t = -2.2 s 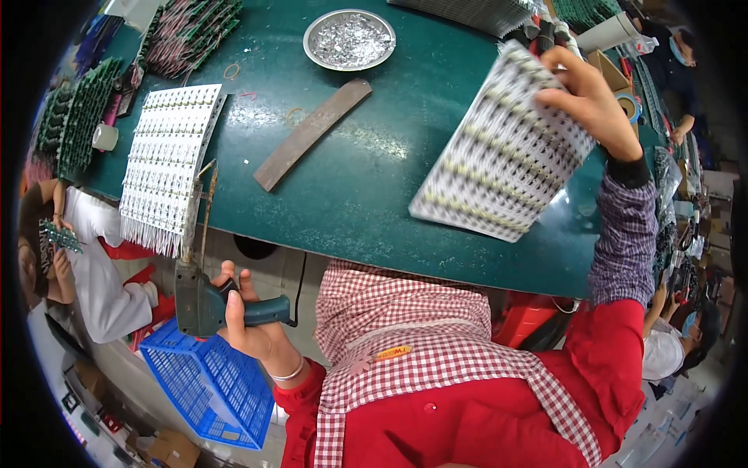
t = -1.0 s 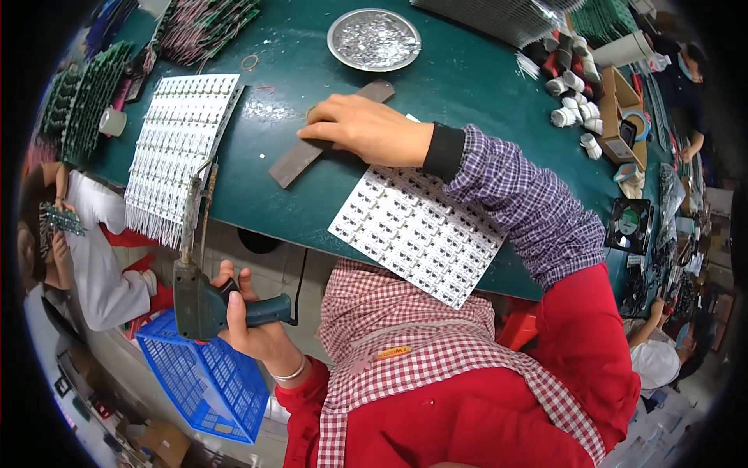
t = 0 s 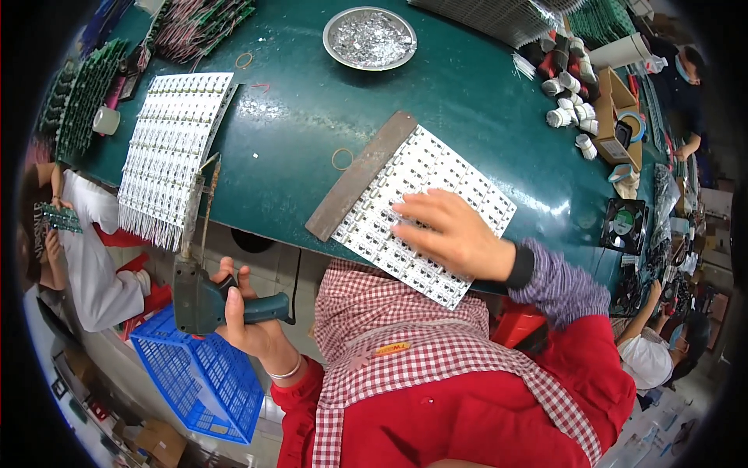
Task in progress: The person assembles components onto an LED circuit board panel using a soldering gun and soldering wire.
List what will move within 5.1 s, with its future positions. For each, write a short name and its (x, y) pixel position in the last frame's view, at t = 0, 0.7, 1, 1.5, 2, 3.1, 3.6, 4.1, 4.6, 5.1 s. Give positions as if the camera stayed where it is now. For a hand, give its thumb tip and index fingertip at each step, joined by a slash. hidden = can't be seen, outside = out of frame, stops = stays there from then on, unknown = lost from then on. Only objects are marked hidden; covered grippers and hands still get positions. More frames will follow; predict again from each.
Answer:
white LED circuit board panel: (423, 213) (390, 187) stops
dark green soldering gun: (198, 289) (226, 243) (234, 224) (259, 203) (316, 204) (402, 239) (395, 243) (389, 246) (389, 245) (401, 243)
bunch of short white wires: (524, 66) (524, 66) (522, 66) (517, 63) (513, 139) (488, 180) (488, 180) (497, 184) (490, 185) (485, 185)
left hand: (232, 293)/(213, 274) (273, 260)/(250, 226) (273, 244)/(256, 212) (304, 230)/(282, 195) (349, 243)/(333, 204) (419, 265)/(408, 254) (416, 267)/(404, 253) (403, 274)/(401, 245) (401, 273)/(397, 244) (417, 268)/(406, 254)
right hand: (417, 246)/(395, 229) (377, 217)/(360, 196) (525, 78)/(525, 66) (523, 76)/(522, 74) (515, 147)/(519, 142) (492, 198)/(493, 184) (492, 199)/(494, 184) (502, 204)/(504, 187) (493, 200)/(496, 186) (491, 203)/(492, 189)

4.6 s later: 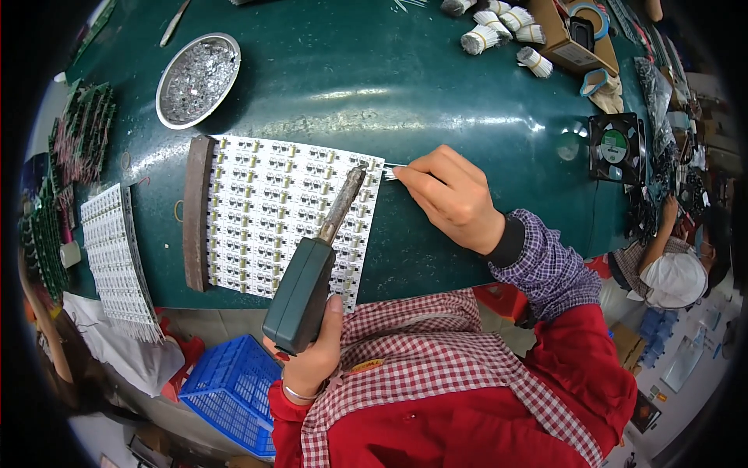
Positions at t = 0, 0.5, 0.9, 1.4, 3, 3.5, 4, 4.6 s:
bunch of short white wires: (390, 174) (388, 174) (387, 174) (387, 174) (384, 182) (386, 189) (379, 189) (377, 190)
left hand: (329, 302)/(312, 277) (339, 297)/(325, 285) (341, 295)/(327, 285) (330, 303)/(318, 282) (336, 305)/(321, 287) (331, 310)/(312, 286) (336, 313)/(315, 287) (336, 305)/(321, 287)
right hand: (411, 182)/(402, 170) (411, 187)/(401, 173) (409, 185)/(398, 173) (411, 190)/(400, 174) (403, 189)/(397, 180) (408, 195)/(399, 182) (400, 195)/(392, 184) (401, 197)/(389, 185)

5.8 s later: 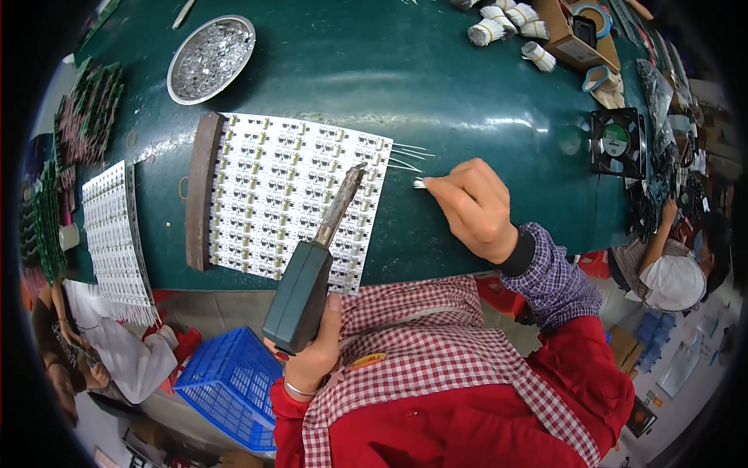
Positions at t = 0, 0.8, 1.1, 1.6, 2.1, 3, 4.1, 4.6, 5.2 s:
dark green soldering gun: (303, 283) (320, 276) (320, 277) (311, 285) (316, 285) (305, 295) (314, 297) (315, 299) (321, 297)
bunch of short white wires: (420, 184) (386, 179) (386, 179) (387, 181) (385, 185) (386, 190) stops
left hand: (336, 305)/(312, 277) (341, 295)/(329, 281) (342, 295)/(330, 281) (339, 305)/(318, 280) (338, 302)/(326, 287) (337, 313)/(319, 290) (340, 311)/(328, 300) (340, 313)/(326, 299) (342, 312)/(333, 297)
right hand: (438, 194)/(432, 180) (409, 187)/(400, 176) (408, 188)/(399, 177) (408, 189)/(400, 177) (406, 195)/(396, 183) (407, 200)/(397, 186) (407, 202)/(394, 190) stops

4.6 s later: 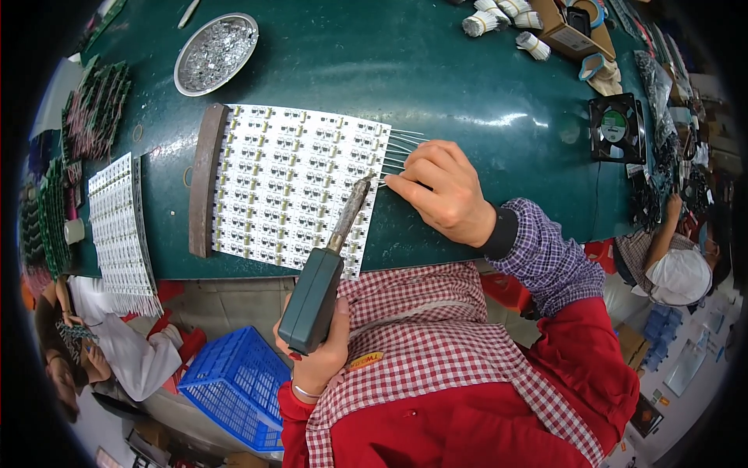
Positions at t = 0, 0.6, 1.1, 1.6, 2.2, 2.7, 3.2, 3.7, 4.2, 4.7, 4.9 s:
dark green soldering gun: (316, 287) (322, 284) (316, 291) (325, 288) (316, 296) (322, 293) (315, 300) (309, 300) (316, 299) (324, 295) (318, 299)
bunch of short white wires: (383, 181) (381, 181) (381, 186) (381, 188) (380, 189) (379, 188) (378, 189) (396, 197) (375, 200) stops
left hand: (340, 301)/(327, 287) (343, 299)/(333, 284) (341, 305)/(326, 288) (344, 305)/(334, 291) (340, 309)/(327, 292) (342, 309)/(333, 297) (340, 313)/(329, 299) (341, 316)/(321, 297) (342, 314)/(326, 301) stops
right hand: (406, 192)/(394, 178) (405, 193)/(393, 179) (405, 197)/(392, 183) (404, 200)/(391, 188) (403, 199)/(390, 186) (400, 199)/(389, 188) (399, 201)/(385, 189) (415, 209)/(398, 200) (396, 209)/(386, 199) stops

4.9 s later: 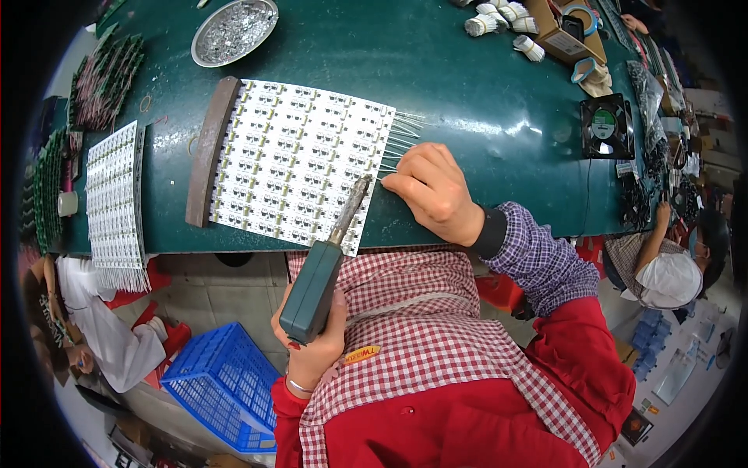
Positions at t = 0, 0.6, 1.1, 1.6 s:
dark green soldering gun: (316, 278) (320, 276) (309, 278) (300, 279)
bunch of short white wires: (380, 180) (380, 180) (381, 183) (415, 119)
left hand: (337, 296)/(328, 284) (340, 296)/(331, 283) (337, 298)/(319, 276) (326, 295)/(307, 273)
right hand: (396, 188)/(393, 180) (400, 189)/(393, 181) (393, 188)/(390, 182) (424, 128)/(423, 119)

